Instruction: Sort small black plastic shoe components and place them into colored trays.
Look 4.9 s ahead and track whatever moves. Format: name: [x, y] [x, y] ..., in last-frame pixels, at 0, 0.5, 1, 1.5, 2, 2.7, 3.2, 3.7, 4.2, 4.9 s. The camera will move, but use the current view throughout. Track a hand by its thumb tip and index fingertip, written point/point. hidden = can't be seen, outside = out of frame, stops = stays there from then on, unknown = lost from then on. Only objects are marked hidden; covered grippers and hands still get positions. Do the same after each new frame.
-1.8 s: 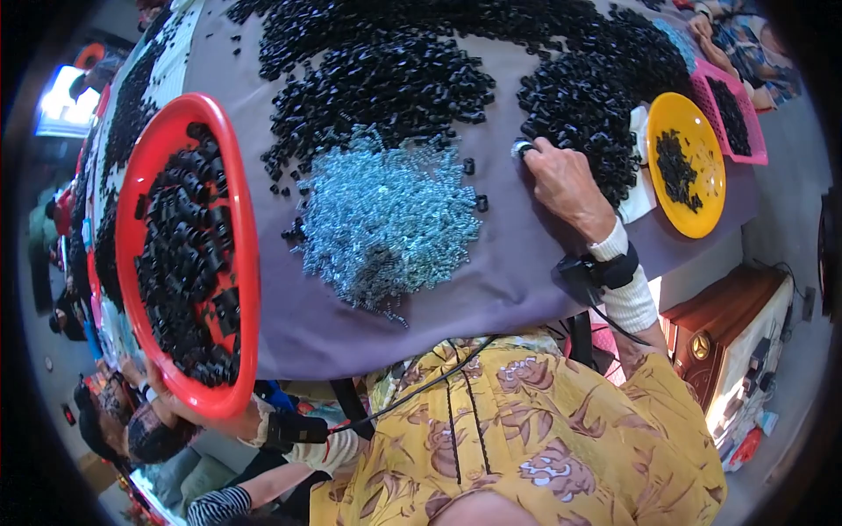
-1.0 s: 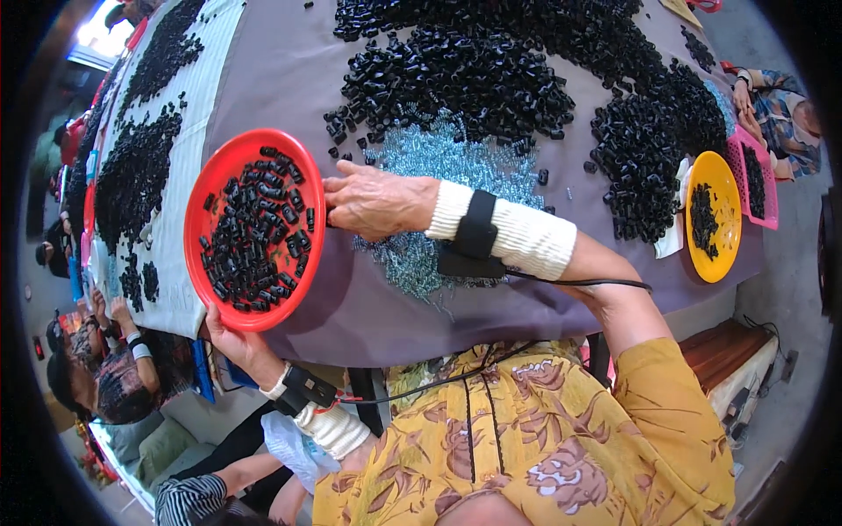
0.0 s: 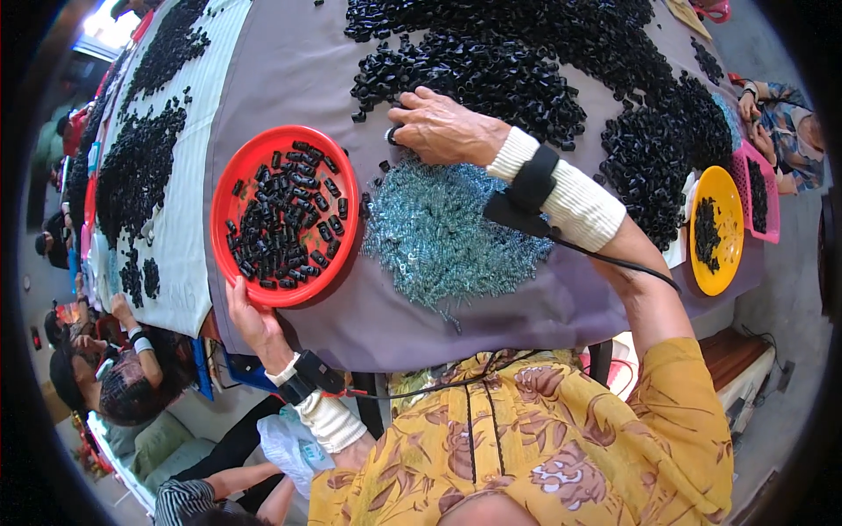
left hand: [237, 276]/[233, 259] [316, 207]/[308, 182] [459, 199]/[453, 170] [452, 206]/[441, 170] [438, 222]/[431, 186] [394, 225]/[382, 202] [415, 235]/[411, 211] [364, 213]/[345, 184] [366, 207]/[357, 175] [348, 207]/[335, 179]
right hand: [413, 145]/[406, 140] [459, 201]/[446, 168] [470, 230]/[455, 186] [458, 200]/[457, 176] [531, 205]/[536, 182] [461, 195]/[468, 186] [457, 189]/[465, 183] [432, 175]/[436, 172] [494, 147]/[512, 147] [695, 168]/[691, 164]

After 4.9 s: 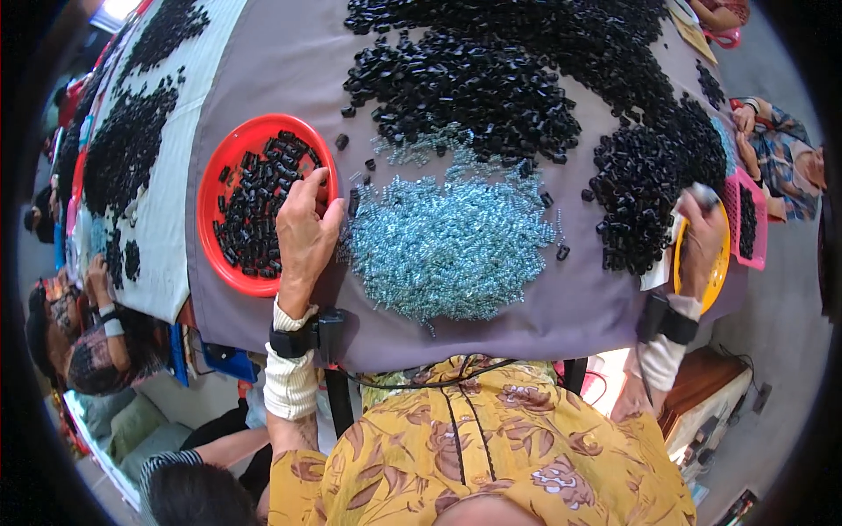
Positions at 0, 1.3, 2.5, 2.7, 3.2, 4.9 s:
red round plastic tray: [267, 205] [263, 202] [289, 192] stops
left hand: [333, 201]/[323, 171] [335, 207]/[327, 174] [450, 227]/[444, 187] [456, 242]/[451, 201] [482, 198]/[468, 151] [465, 225]/[462, 181]
right hand: [688, 193]/[685, 188] [363, 176]/[359, 166] [550, 257]/[572, 248] [549, 248]/[564, 240] [486, 177]/[494, 161] [489, 216]/[505, 202]

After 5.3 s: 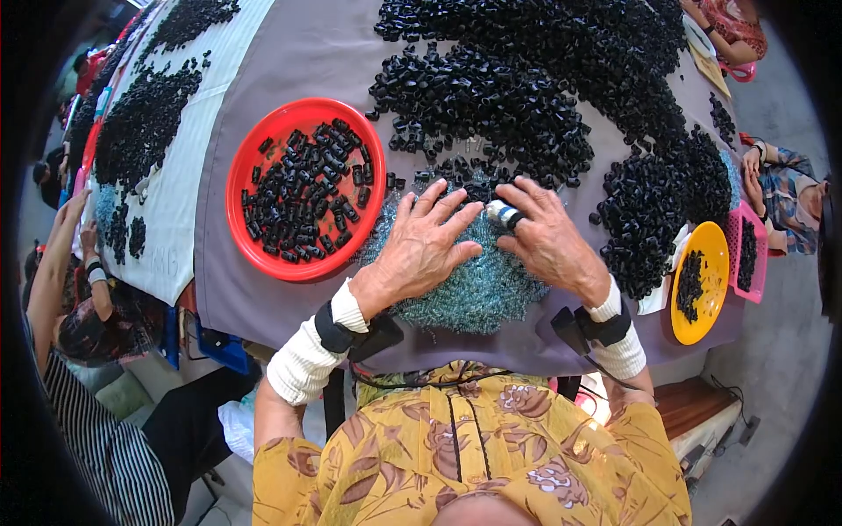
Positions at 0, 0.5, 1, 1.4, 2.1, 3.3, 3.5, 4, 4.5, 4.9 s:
small black plastic piece: hidden hidden hidden hidden hidden hidden [423, 168] [436, 175] [413, 192] [417, 198]
left hand: [470, 248]/[472, 205] [429, 329]/[421, 322] [428, 346]/[430, 319] [436, 330]/[439, 305] [465, 256]/[463, 222] [406, 200]/[405, 188] [415, 177]/[417, 164] [420, 166]/[434, 163] [400, 183]/[411, 172] [417, 203]/[421, 187]
right hand: [503, 239]/[514, 221] [565, 248]/[581, 241] [498, 348]/[508, 329] [543, 281]/[547, 272] [581, 226]/[585, 225] [427, 171]/[438, 166] [432, 178]/[452, 165] [544, 174]/[551, 166] [570, 240]/[578, 235] [519, 225]/[535, 216]

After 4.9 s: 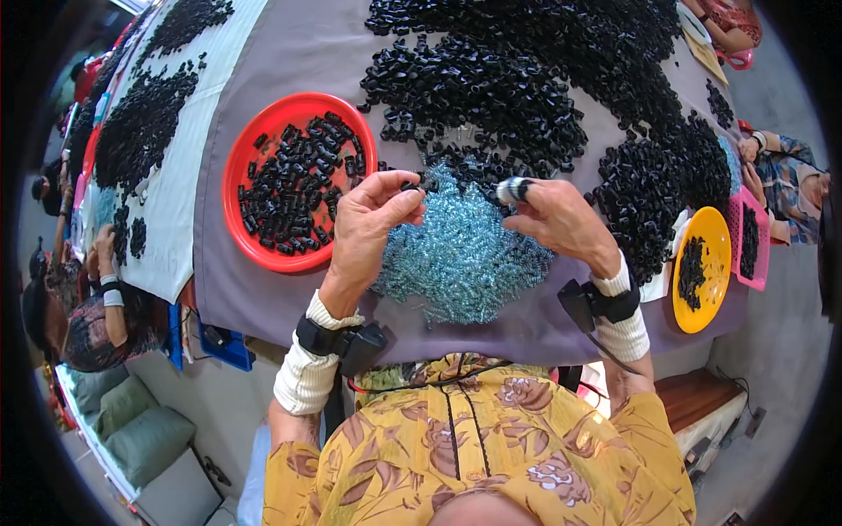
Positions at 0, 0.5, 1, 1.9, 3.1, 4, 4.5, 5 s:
small black plastic piece: [409, 187] [416, 184] [403, 182] [414, 184] [375, 183] [374, 185] [415, 176] [441, 191]
left hand: [409, 191]/[413, 176] [419, 192]/[420, 178] [409, 191]/[408, 177] [416, 194]/[416, 180] [378, 191]/[375, 175] [376, 195]/[373, 178] [405, 176]/[416, 164] [444, 202]/[442, 177]
right hand: [513, 213]/[530, 204] [466, 141]/[477, 139] [481, 148]/[492, 145] [477, 166]/[493, 159] [439, 169]/[454, 163] [422, 173]/[425, 169] [440, 179]/[459, 171] [457, 185]/[460, 176]

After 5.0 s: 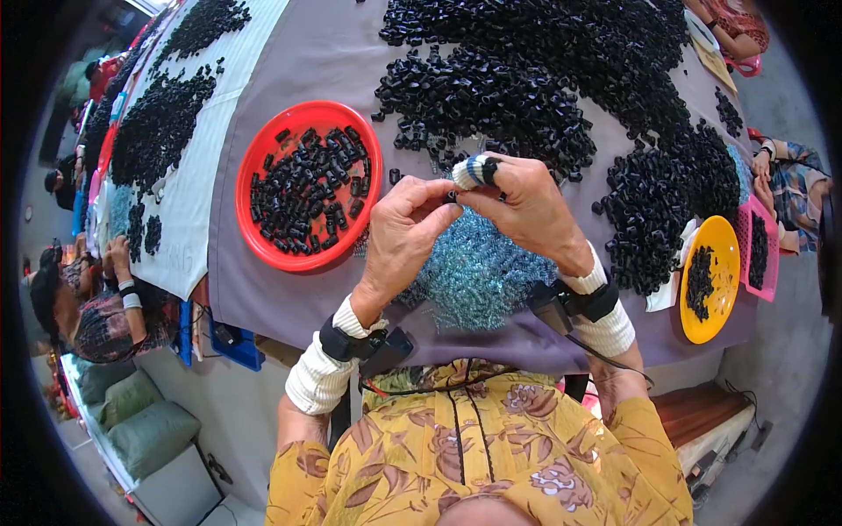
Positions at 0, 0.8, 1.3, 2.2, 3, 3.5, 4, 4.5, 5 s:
small black plastic piece: [450, 197] [453, 226] [432, 208] [395, 174] [434, 171] [450, 170] [457, 175] [458, 177] [463, 191]
small black plastic piece: hidden hidden hidden hidden [449, 174] [461, 167] [468, 173] [468, 174] hidden
left hand: [453, 208]/[452, 185] [451, 239]/[454, 215] [443, 221]/[443, 199] [395, 182]/[399, 168] [435, 178]/[437, 164] [453, 179]/[455, 162] [456, 185]/[459, 163] [454, 187]/[458, 168] [455, 200]/[461, 179]
right hand: [466, 192]/[469, 184] [464, 229]/[475, 217] [449, 205]/[462, 188] [446, 184]/[457, 179] [455, 181]/[464, 176] [468, 174]/[473, 161] [475, 183]/[476, 167] [481, 187]/[486, 179] [489, 206]/[489, 197]

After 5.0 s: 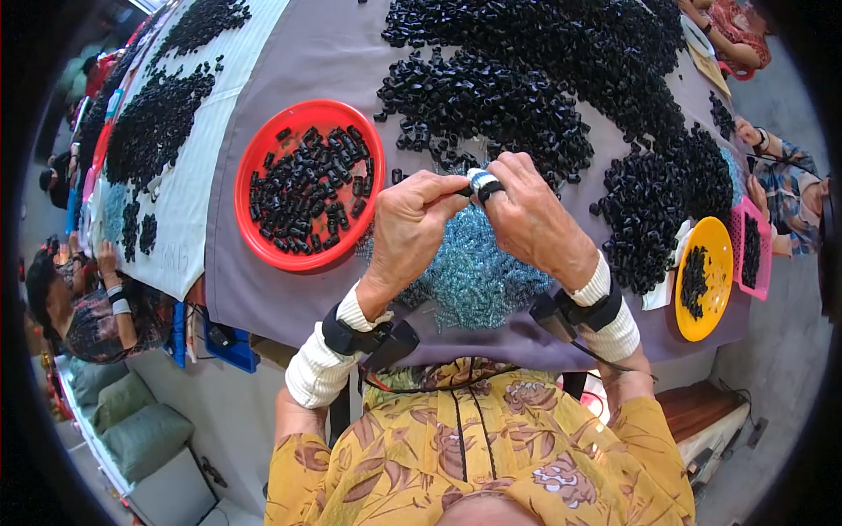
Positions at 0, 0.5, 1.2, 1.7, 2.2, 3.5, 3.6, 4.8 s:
small black plastic piece: hidden hidden hidden hidden hidden [438, 174] [438, 174] [395, 182]
left hand: [458, 201]/[465, 180] [453, 183]/[464, 175] [448, 176]/[470, 186] [461, 195]/[477, 203] [345, 170]/[360, 176] [432, 179]/[433, 169] [432, 179]/[433, 170] [384, 181]/[394, 167]
right hand: [491, 207]/[491, 198] [464, 200]/[479, 177] [459, 204]/[488, 184] [465, 213]/[490, 198] [504, 183]/[527, 183] [503, 229]/[517, 223] [503, 229]/[517, 224] [478, 186]/[497, 184]

